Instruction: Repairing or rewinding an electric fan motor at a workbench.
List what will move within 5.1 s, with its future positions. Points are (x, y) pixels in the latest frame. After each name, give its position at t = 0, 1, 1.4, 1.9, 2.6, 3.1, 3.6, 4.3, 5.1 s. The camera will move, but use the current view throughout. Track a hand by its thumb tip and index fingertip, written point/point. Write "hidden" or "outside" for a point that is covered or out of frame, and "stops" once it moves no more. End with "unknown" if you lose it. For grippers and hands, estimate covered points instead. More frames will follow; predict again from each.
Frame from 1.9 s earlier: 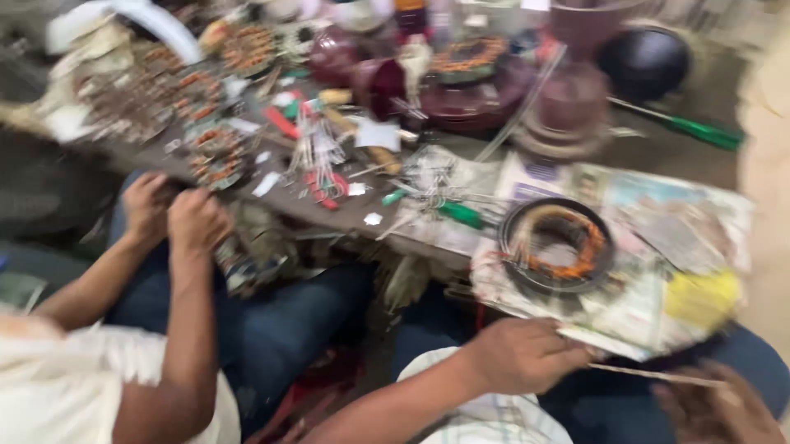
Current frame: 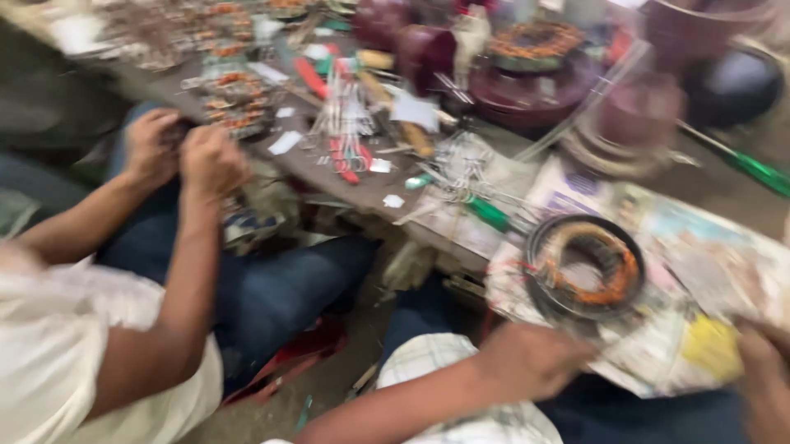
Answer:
white binding thread with needle: hidden (612, 347) (605, 351) (591, 321) (574, 305) (577, 305) (600, 309) (592, 296) (622, 280)
left hand: (581, 365)/(589, 353) (577, 356)/(582, 349) (577, 352)/(581, 346) (580, 333)/(583, 310) (574, 330)/(582, 332) (584, 347)/(592, 344) (571, 316)/(575, 317) (585, 304)/(594, 307) (576, 299)/(588, 284)
right hand: (738, 326)/(730, 320) (633, 259)/(635, 252) (613, 272)/(617, 268) (590, 274)/(597, 267) (603, 336)/(602, 304) (593, 335)/(599, 321) (681, 352)/(689, 340) (585, 329)/(593, 327) (614, 317)/(619, 328)

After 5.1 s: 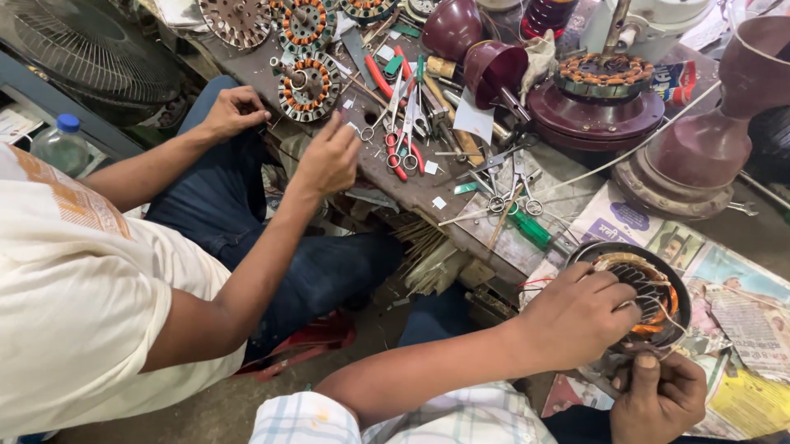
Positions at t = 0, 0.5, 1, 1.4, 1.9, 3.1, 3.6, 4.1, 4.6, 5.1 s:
copper-wound stator in black housing: (627, 297) (628, 297) (628, 294) (630, 296) (629, 292) (635, 299) (638, 305) (641, 313) (644, 298) (634, 303)
white binding thread with needle: (667, 316) (669, 322) (674, 323) (674, 324) (673, 321) (641, 325) (672, 413) (631, 375) (644, 353) (633, 356)
left hand: (620, 324)/(634, 311) (615, 339)/(614, 334) (619, 308)/(625, 303) (622, 320)/(622, 304) (617, 321)/(624, 305) (615, 335)/(627, 330) (617, 333)/(627, 330) (618, 336)/(631, 330) (626, 330)/(642, 315) (614, 330)/(622, 323)
right hand: (649, 354)/(652, 366) (646, 356)/(650, 368) (645, 348)/(648, 362) (644, 348)/(650, 361) (642, 346)/(649, 360) (646, 325)/(669, 324) outside (633, 397)/(629, 390) (682, 379)/(652, 392) (666, 377)/(639, 384)

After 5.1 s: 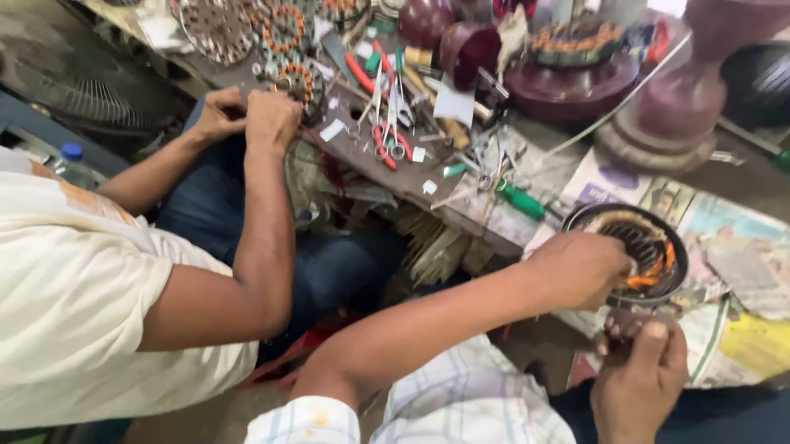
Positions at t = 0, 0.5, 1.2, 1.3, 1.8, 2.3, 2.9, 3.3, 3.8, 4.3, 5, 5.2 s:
copper-wound stator in black housing: (626, 253) (622, 261) (622, 261) (622, 261) (622, 261) (626, 267) (627, 265) (628, 262) (625, 256) (631, 263) (642, 269) (641, 269)
white binding thread with needle: (630, 306) (690, 394) (631, 385) (636, 380) (640, 326) (629, 330) (629, 333) (634, 334) (643, 336) (632, 330) (666, 320) (665, 320)
left hand: (609, 283)/(617, 275) (614, 370)/(637, 366) (623, 364)/(658, 343) (626, 363)/(650, 345) (614, 335)/(627, 327) (596, 343)/(610, 337) (596, 350)/(608, 340) (600, 350)/(612, 340) (614, 331)/(618, 327) (612, 321)/(611, 321) (658, 328)/(669, 315) (658, 326)/(670, 304)
right hand: (663, 321)/(638, 332) (778, 430)/(767, 409) (648, 387)/(665, 379) (640, 386)/(663, 368) (759, 345)/(775, 339) (674, 293)/(675, 279) (664, 296)/(667, 281) (664, 295)/(669, 281) (655, 275)/(654, 269) (653, 275)/(652, 270) (654, 293)/(660, 288) (653, 291)/(657, 288)

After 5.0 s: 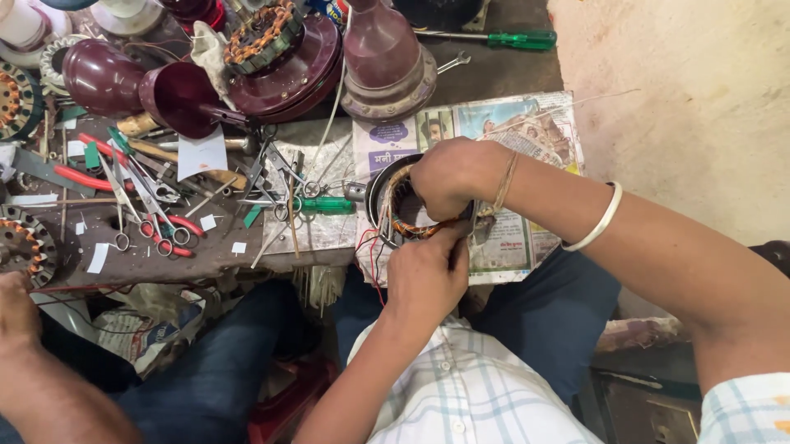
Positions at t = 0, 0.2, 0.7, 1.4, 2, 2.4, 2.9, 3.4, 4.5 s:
copper-wound stator in black housing: (422, 205) (422, 205) (420, 203) (405, 203) (405, 203) (405, 203) (401, 201) (404, 197) (417, 189)
white binding thread with needle: (473, 224) (472, 225) (462, 216) (449, 205) (475, 217) (442, 224) (457, 192) (456, 190) (463, 194)
left hand: (464, 242)/(466, 226) (465, 240)/(462, 216) (467, 239)/(469, 222) (444, 252)/(452, 244) (430, 238)/(436, 228) (425, 230)/(430, 221) (414, 236)/(410, 213) (418, 240)/(419, 227) (427, 226)/(415, 220)
right hand: (451, 211)/(455, 200) (449, 210)/(454, 202) (446, 204)/(453, 199) (491, 165)/(489, 162) (575, 210)/(573, 201) (458, 243)/(458, 228) (475, 220)/(482, 222) (467, 217)/(473, 222) (490, 238)/(506, 221)

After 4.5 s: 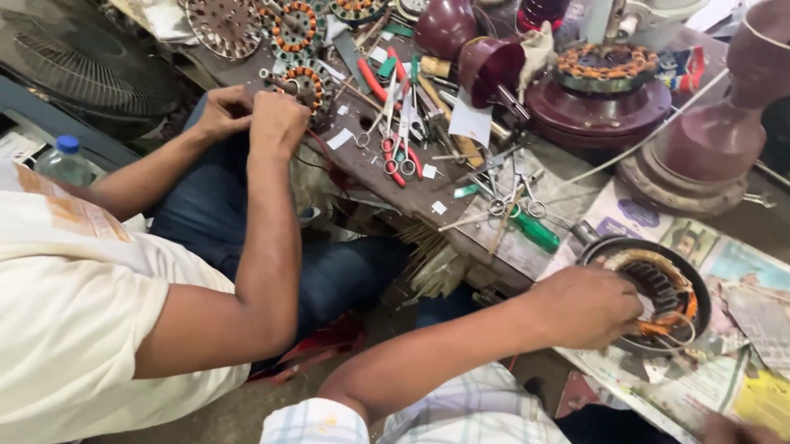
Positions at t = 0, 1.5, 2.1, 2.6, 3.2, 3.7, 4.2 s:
white binding thread with needle: (676, 331) (658, 356) (667, 361) (648, 350) (651, 352) (669, 397) (687, 420)
left hand: (633, 331)/(621, 317) (624, 331)/(621, 313) (626, 333)/(622, 315) (628, 337)/(638, 328) (629, 327)/(633, 320) (626, 437)/(674, 435) (656, 423)/(659, 413)
right hand: (658, 389)/(686, 387) (636, 369)/(663, 348) (696, 393)/(674, 392) (715, 397)/(674, 409) (696, 395)/(658, 396) (726, 440)/(720, 434) (776, 428)/(778, 429)

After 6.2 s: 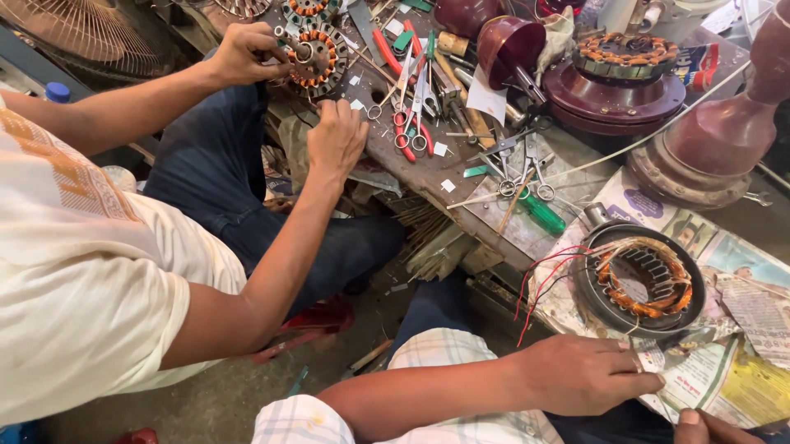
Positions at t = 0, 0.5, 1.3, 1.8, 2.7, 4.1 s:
white binding thread with needle: (644, 372) (642, 376) (655, 392) (672, 401) (648, 384) (624, 359)
left hand: (632, 389)/(650, 384) (638, 394)/(647, 388) (644, 389)/(640, 376) (646, 379)/(638, 370) (636, 385)/(638, 373) (593, 359)/(590, 365)
right hand: (734, 419)/(740, 417) (710, 412)/(712, 408) (721, 414)/(722, 405) (764, 410)/(764, 400) (653, 404)/(658, 402) (673, 325)/(678, 313)

